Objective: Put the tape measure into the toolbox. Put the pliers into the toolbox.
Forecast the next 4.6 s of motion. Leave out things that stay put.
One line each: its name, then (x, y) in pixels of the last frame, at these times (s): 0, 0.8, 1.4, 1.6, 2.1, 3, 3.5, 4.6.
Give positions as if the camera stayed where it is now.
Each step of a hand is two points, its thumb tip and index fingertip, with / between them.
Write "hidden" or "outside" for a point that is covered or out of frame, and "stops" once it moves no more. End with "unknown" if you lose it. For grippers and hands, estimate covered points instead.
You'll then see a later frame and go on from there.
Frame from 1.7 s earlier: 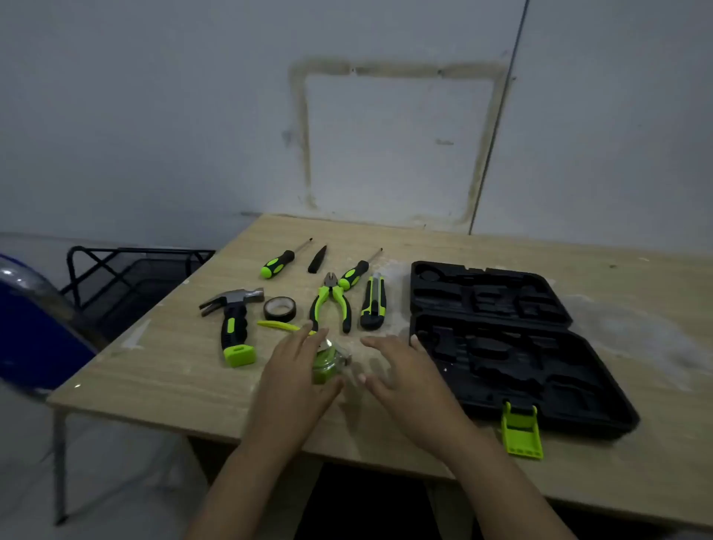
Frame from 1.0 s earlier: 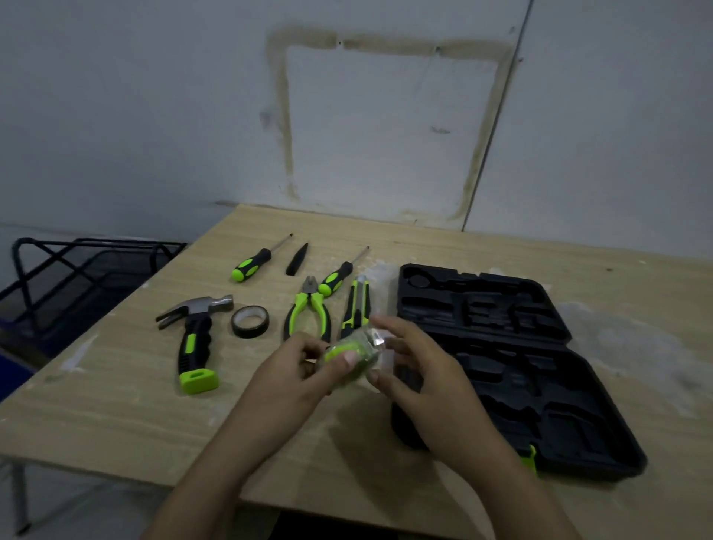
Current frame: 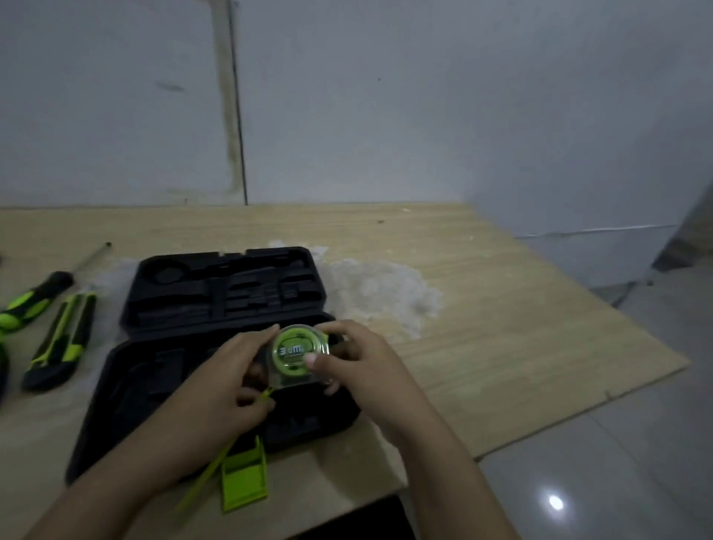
green tape measure: (296, 355) (315, 388) (316, 389) (320, 390) (321, 392) (318, 393) (294, 408) (297, 397)
left hand: (283, 398)/(295, 321) (307, 413)/(310, 352) (318, 413)/(319, 356) (317, 394)/(317, 361) (312, 373)/(313, 366) (313, 418)/(317, 354) (237, 422)/(243, 357) outside
right hand: (304, 358)/(308, 334) (314, 377)/(304, 347) (313, 382)/(305, 353) (319, 359)/(309, 358) (314, 351)/(308, 359) (311, 408)/(296, 354) (227, 452)/(229, 387) outside/(6, 369)

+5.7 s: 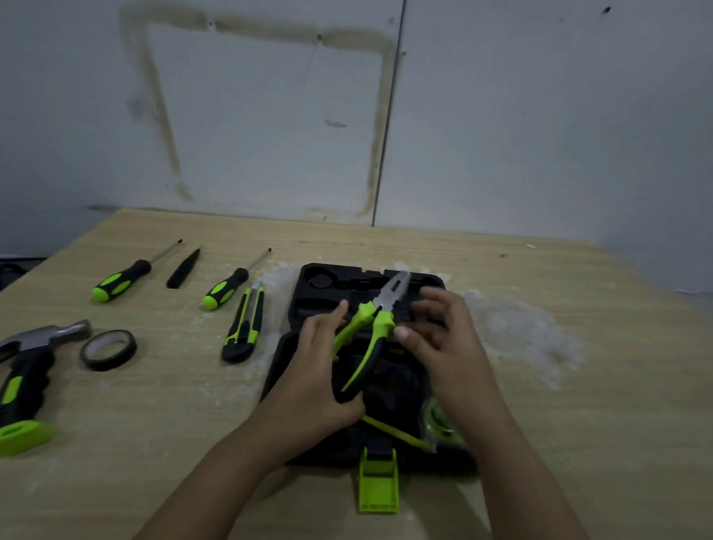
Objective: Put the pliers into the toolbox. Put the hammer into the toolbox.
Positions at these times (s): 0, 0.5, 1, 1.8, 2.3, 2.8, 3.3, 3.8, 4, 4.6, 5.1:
green and black pliers: (371, 323) (401, 361) (393, 365) stops
claw hammer with black and green handle: (25, 379) (25, 379) (25, 379) (25, 379) (25, 379) (25, 379) (25, 379) (25, 379) (25, 379) (40, 388) (143, 389)
left hand: (369, 392)/(353, 298) (374, 400)/(394, 329) (375, 377)/(388, 329) (376, 375)/(388, 325) (372, 380)/(379, 332) (356, 368)/(364, 330) (357, 372)/(352, 316) (160, 351)/(171, 331) (38, 362)/(50, 340) (33, 380)/(46, 373) (161, 481)/(115, 374)
right hand: (393, 328)/(412, 289) (425, 358)/(417, 333) (419, 367)/(414, 352) (411, 357)/(405, 354) (398, 358)/(408, 356) (390, 366)/(392, 342) (392, 370)/(393, 333) (207, 356)/(201, 342) (96, 379)/(91, 366) (10, 385)/(1, 412) (90, 445)/(105, 390)

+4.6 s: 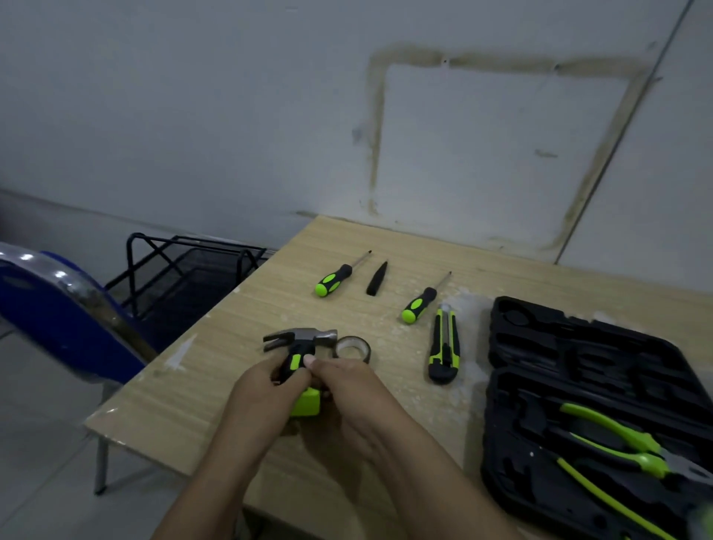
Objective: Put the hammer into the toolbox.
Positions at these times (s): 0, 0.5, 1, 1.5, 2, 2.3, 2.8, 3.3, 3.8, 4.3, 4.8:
claw hammer with black and green handle: (297, 362) (446, 409) (671, 503) (609, 466) (594, 460) (579, 461) (576, 467) (578, 469) (576, 470) (558, 461) (559, 461)
left hand: (312, 357)/(319, 354) (464, 500)/(406, 378) (590, 448)/(581, 389) (544, 413)/(527, 362) (546, 423)/(530, 377) (570, 476)/(564, 397) (557, 439)/(558, 419) (536, 431)/(547, 401) (566, 458)/(549, 434) (541, 448)/(533, 423) (528, 438)/(544, 402)
right hand: (297, 357)/(285, 376) (406, 441)/(399, 390) outside/(646, 464) (604, 509)/(603, 457) (610, 500)/(589, 466) (608, 509)/(587, 479) (608, 489)/(581, 435) (629, 502)/(611, 454) (633, 509)/(621, 486) (612, 497)/(603, 473) (617, 494)/(607, 472)

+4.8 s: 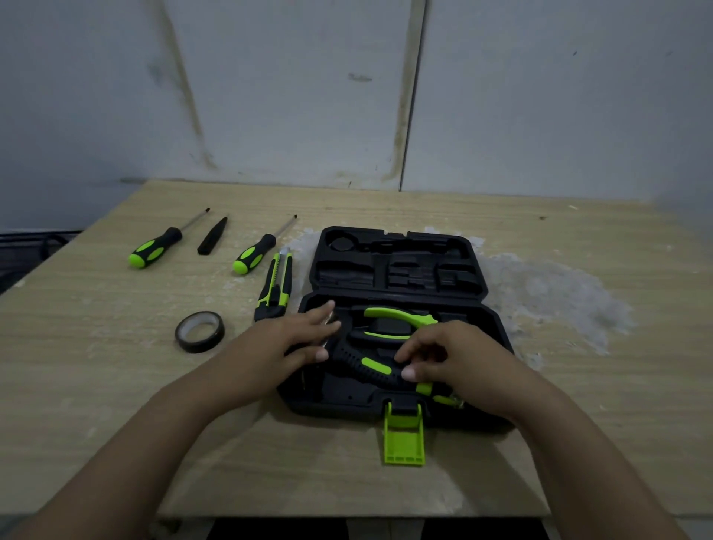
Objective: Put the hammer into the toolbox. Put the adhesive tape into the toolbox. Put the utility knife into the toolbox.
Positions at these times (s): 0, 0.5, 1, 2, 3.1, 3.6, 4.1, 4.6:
claw hammer with black and green handle: (363, 362) (360, 365) (331, 342) (345, 356) stops
roll of black adhesive tape: (199, 331) (199, 331) (199, 331) (307, 213) (343, 243) (340, 238) hidden hidden
green and black utility knife: (275, 286) (275, 286) (275, 286) (275, 286) (275, 286) (275, 267) (275, 246) (285, 170)
left hand: (332, 350)/(348, 314) (306, 341)/(344, 342) (304, 344)/(310, 284) (293, 207)/(296, 202) (336, 241)/(334, 228) (290, 243)/(277, 233) (295, 227)/(270, 213) (298, 159)/(283, 162)
right hand: (396, 373)/(388, 358) (387, 371)/(360, 344) (328, 335)/(310, 320) (315, 208)/(312, 189) (355, 237)/(356, 234) (344, 234)/(340, 231) (299, 248)/(293, 219) (316, 205)/(309, 199)

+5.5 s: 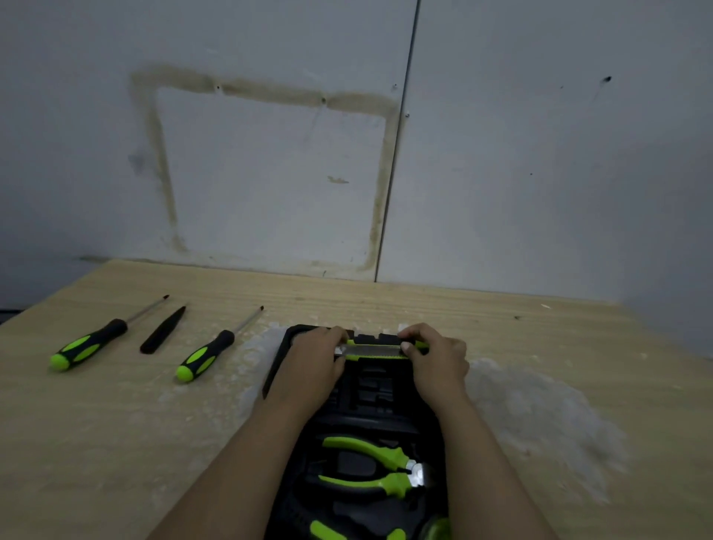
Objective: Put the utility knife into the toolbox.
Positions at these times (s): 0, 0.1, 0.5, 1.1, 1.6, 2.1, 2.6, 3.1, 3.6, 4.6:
left hand: (345, 352)/(351, 335) (346, 351)/(350, 336) (353, 353)/(354, 334) (352, 358)/(351, 313) (354, 356)/(355, 332) (353, 348)/(355, 346) (352, 353)/(354, 349) (355, 357)/(357, 346) (350, 354)/(356, 346) (354, 348)/(351, 350)
right hand: (405, 340)/(398, 336) (403, 339)/(396, 336) (410, 365)/(399, 337) (398, 352)/(400, 327) (409, 359)/(406, 336) (397, 363)/(404, 348) (412, 358)/(416, 338) (402, 366)/(409, 349) (401, 362)/(410, 353) (400, 356)/(403, 342)

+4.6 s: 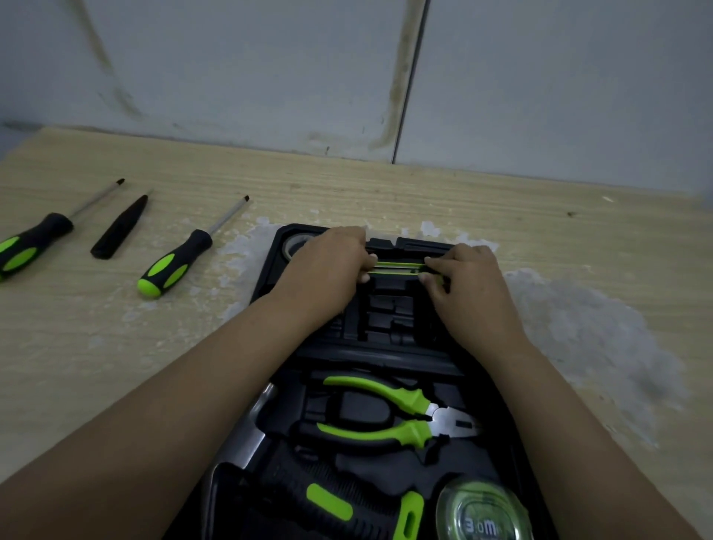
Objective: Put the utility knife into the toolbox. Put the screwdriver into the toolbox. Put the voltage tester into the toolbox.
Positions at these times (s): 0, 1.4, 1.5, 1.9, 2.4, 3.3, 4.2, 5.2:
green and black screwdriver: (189, 249) (184, 248) (184, 248) (230, 223) (382, 285) (408, 335) (403, 343) (407, 354)
left hand: (364, 258)/(360, 257) (170, 279)/(160, 258) (176, 272)/(170, 269) (204, 255)/(202, 244) (375, 278)/(369, 250) (336, 320)/(342, 315) (341, 307)/(327, 312) (90, 278)/(135, 245)
right hand: (423, 269)/(428, 250) (184, 271)/(190, 266) (180, 264)/(191, 277) (207, 235)/(249, 229) (397, 321)/(379, 277) (437, 334)/(422, 317) (431, 344)/(417, 321) (179, 284)/(172, 265)

